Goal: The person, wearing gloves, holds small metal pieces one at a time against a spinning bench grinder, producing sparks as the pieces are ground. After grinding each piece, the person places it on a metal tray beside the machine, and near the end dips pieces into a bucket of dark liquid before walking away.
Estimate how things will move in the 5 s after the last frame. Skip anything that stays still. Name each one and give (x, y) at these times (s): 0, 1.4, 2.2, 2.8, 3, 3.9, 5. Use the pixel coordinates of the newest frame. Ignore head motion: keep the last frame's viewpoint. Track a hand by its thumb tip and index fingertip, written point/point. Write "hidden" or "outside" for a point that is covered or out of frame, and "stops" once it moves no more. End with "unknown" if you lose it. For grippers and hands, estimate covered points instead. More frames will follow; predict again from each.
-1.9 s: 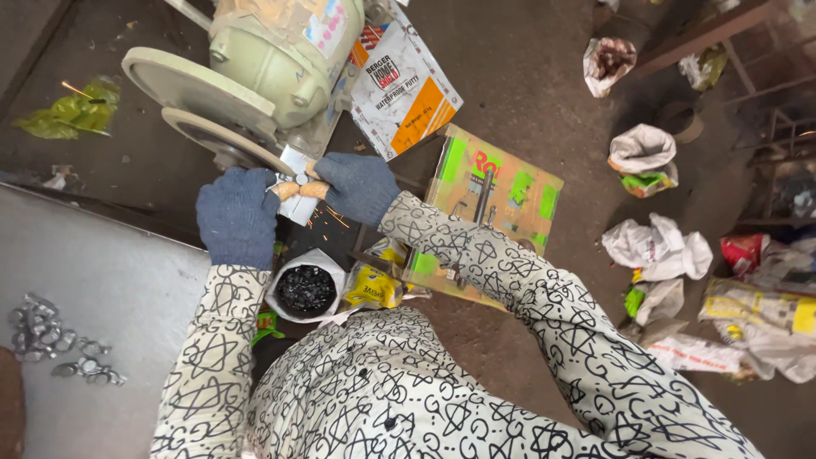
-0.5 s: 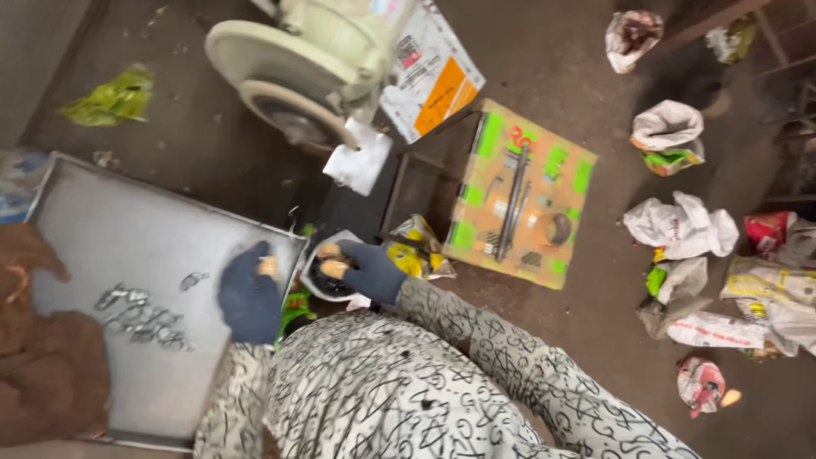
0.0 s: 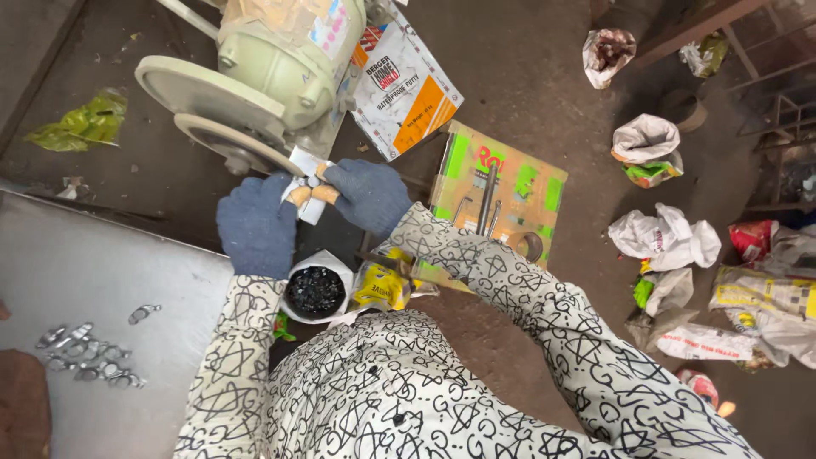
small metal piece: (144, 312) (282, 249) (297, 187) (305, 189) (304, 181) hidden hidden
left hand: (290, 198)/(283, 181) (290, 250)/(278, 229) (295, 205)/(280, 181) (294, 208)/(282, 182) (289, 202)/(282, 180) (325, 244)/(304, 238) (287, 209)/(275, 189)
right hand: (302, 193)/(314, 172) (288, 269)/(292, 249) (305, 189)/(306, 166) (314, 202)/(316, 179) (303, 193)/(309, 171) (333, 228)/(326, 223) (298, 219)/(303, 192)

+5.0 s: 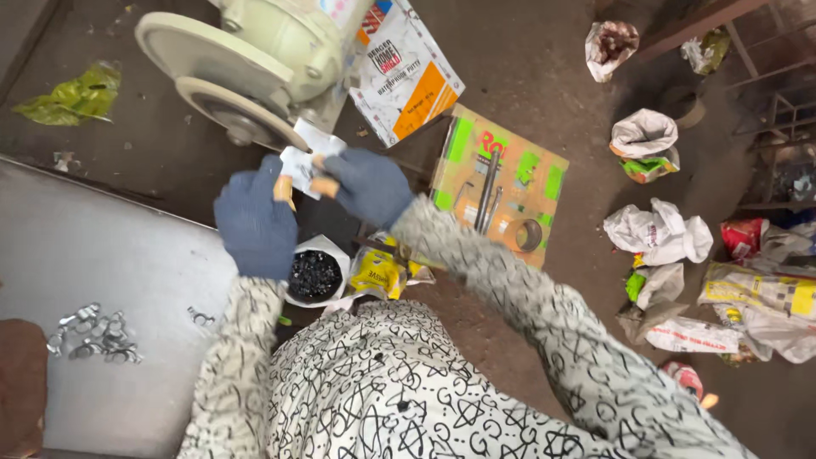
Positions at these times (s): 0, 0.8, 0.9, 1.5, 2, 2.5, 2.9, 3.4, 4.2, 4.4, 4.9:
small metal piece: (303, 172) (315, 150) (315, 150) (314, 152) hidden hidden hidden hidden hidden hidden hidden
small metal piece: hidden hidden hidden hidden hidden hidden (286, 253) (316, 152) hidden hidden hidden
small metal piece: hidden hidden hidden hidden hidden hidden (169, 298) (169, 298) (183, 274) (187, 269) (314, 204)
left hand: (294, 181)/(281, 160) (301, 180)/(296, 161) (301, 180)/(296, 160) (296, 180)/(290, 160) (290, 239)/(280, 224) (169, 259)/(158, 244) (298, 248)/(277, 216) (291, 171)/(284, 159) (230, 255)/(214, 236) (209, 267)/(193, 250) (298, 213)/(286, 191)
right hand: (305, 191)/(310, 164) (315, 147)/(292, 133) (314, 148)/(290, 133) (298, 165)/(284, 142) (333, 223)/(319, 231) (277, 266)/(278, 254) (311, 259)/(294, 226) (304, 163)/(315, 141) (330, 241)/(333, 237) (299, 265)/(299, 242) (305, 230)/(308, 195)

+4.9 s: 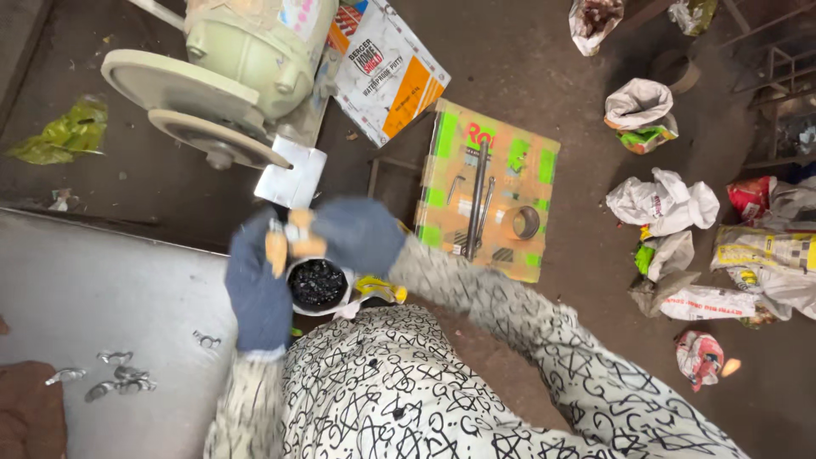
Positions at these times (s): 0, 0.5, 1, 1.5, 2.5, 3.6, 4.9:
small metal piece: (289, 232) (290, 162) hidden hidden hidden hidden hidden
small metal piece: (234, 280) (234, 280) (234, 280) (280, 272) (293, 169) hidden hidden
small metal piece: (115, 356) (115, 356) (115, 356) (115, 356) (115, 356) hidden (300, 168)
left hand: (283, 236)/(269, 215) (283, 195)/(268, 174) (318, 226)/(310, 223) (264, 261)/(253, 246) (278, 188)/(269, 181) (213, 263)/(202, 258) (284, 195)/(275, 174)
right hand: (291, 252)/(290, 218) (285, 182)/(282, 159) (336, 192)/(328, 184) (293, 263)/(290, 257) (286, 182)/(289, 155) (271, 301)/(257, 276) (300, 164)/(289, 145)

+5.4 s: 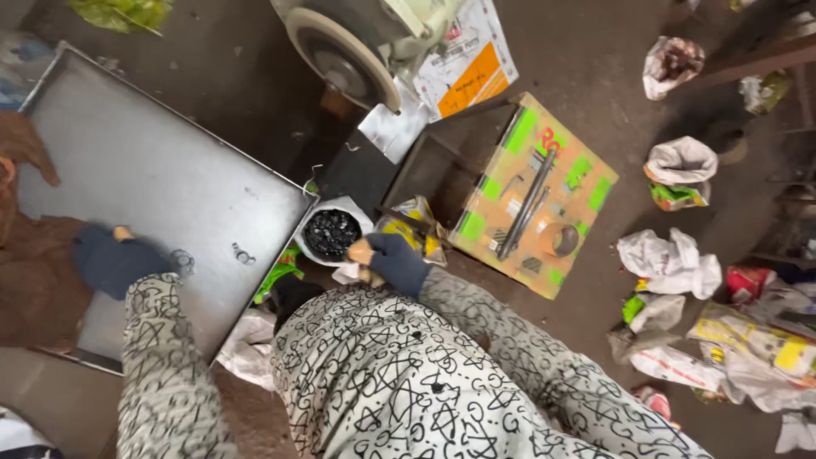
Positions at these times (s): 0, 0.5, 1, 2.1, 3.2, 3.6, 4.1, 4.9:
small metal piece: (244, 206) (383, 166) (395, 118) hidden hidden hidden hidden hidden
small metal piece: (181, 261) (181, 261) (181, 261) (231, 234) (410, 116) (406, 115) hidden hidden
small metal piece: (173, 278) (173, 278) (173, 278) (173, 278) (173, 278) (173, 278) (262, 216) (406, 117)
left hand: (132, 202)/(81, 200) (376, 169)/(363, 140) (364, 134)/(357, 120) (278, 224)/(266, 211) (363, 130)/(358, 119) (374, 146)/(369, 124) (260, 226)/(241, 211) (370, 128)/(363, 115)
right hand: (350, 246)/(347, 256) (382, 181)/(390, 156) (390, 129)/(400, 105) (405, 220)/(365, 207) (393, 134)/(408, 108) (402, 119)/(390, 96) (387, 214)/(368, 223) (395, 131)/(404, 111)

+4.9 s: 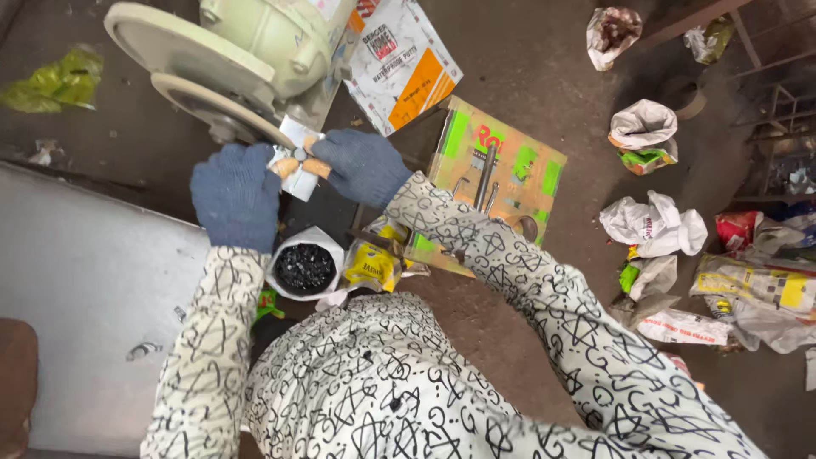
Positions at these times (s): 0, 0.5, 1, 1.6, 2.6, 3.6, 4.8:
small metal piece: (144, 349) (144, 349) (206, 283) (295, 188) (294, 153) hidden hidden
small metal piece: (174, 319) (174, 319) (174, 319) (174, 319) (174, 319) (286, 288) hidden
left hand: (278, 168)/(268, 156) (294, 179)/(286, 162) (220, 277)/(192, 264) (292, 200)/(275, 161) (300, 187)/(293, 168) (311, 281)/(279, 255) (275, 430)/(259, 421)
right hand: (293, 169)/(300, 147) (303, 157)/(282, 138) (318, 254)/(304, 257) (293, 204)/(296, 176) (300, 163)/(294, 129) (357, 255)/(364, 242) (433, 336)/(430, 324)

